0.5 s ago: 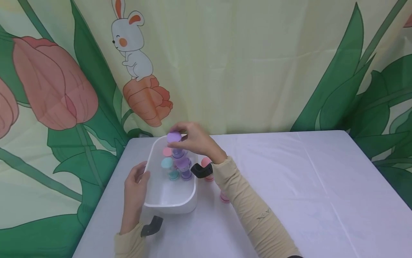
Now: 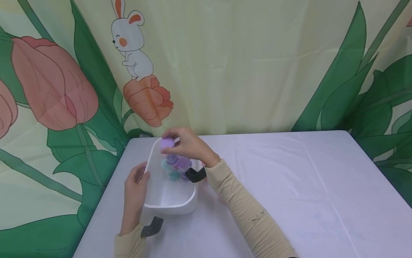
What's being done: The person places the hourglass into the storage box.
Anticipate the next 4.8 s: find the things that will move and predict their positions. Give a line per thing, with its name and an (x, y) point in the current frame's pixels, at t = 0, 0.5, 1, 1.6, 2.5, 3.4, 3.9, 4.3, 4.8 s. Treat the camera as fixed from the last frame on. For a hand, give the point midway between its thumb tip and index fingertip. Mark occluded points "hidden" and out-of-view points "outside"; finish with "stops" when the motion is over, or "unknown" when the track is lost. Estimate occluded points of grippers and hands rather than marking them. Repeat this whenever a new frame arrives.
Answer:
purple hourglass: (170, 150) (164, 158) (162, 162) (160, 167) (162, 173) (163, 177) (167, 183) stops
right hand: (163, 147) (158, 155) (155, 159) (152, 164) (155, 171) (158, 176) (160, 174) (162, 169) (171, 164)

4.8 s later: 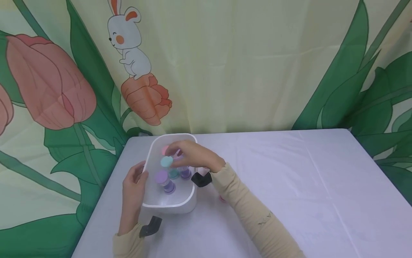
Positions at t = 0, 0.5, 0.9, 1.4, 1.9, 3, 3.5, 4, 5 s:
pink hourglass: (208, 166) (208, 166) (208, 166) (208, 166) (208, 166) (208, 169) (206, 162) (205, 157) (200, 149)
right hand: (169, 164) (182, 158) (193, 156) (202, 157) (205, 160) (206, 164) (205, 157) (204, 152) (199, 145)

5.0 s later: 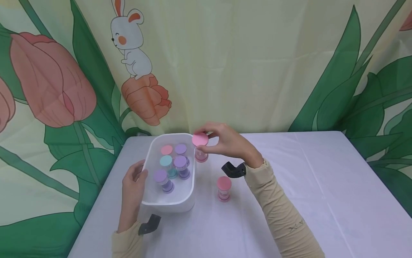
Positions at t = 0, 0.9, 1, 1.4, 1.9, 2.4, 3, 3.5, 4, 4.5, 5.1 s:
pink hourglass: (201, 147) (182, 154) (181, 156) (178, 163) (176, 168) (177, 171) (178, 174) (178, 177) (174, 191) stops
right hand: (199, 143) (181, 151) (179, 153) (175, 157) (172, 163) (173, 169) (174, 173) (175, 176) (175, 174) (182, 168) (197, 166)

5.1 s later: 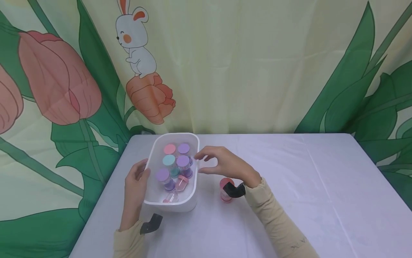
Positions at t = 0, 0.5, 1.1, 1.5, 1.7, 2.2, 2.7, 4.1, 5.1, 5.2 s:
pink hourglass: (227, 190) (227, 190) (227, 190) (227, 190) (224, 189) (224, 190) (221, 180) (195, 160) (161, 169) (160, 170)
right hand: (199, 167) (213, 172) (220, 180) (224, 184) (224, 187) (225, 189) (224, 179) (197, 156) (161, 165) (159, 167)

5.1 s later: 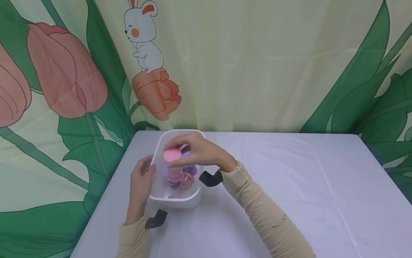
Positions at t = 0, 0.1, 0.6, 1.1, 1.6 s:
pink hourglass: (174, 165) (172, 166) (166, 175) (165, 179) (165, 182)
right hand: (168, 162) (167, 163) (160, 171) (158, 178) (158, 180)

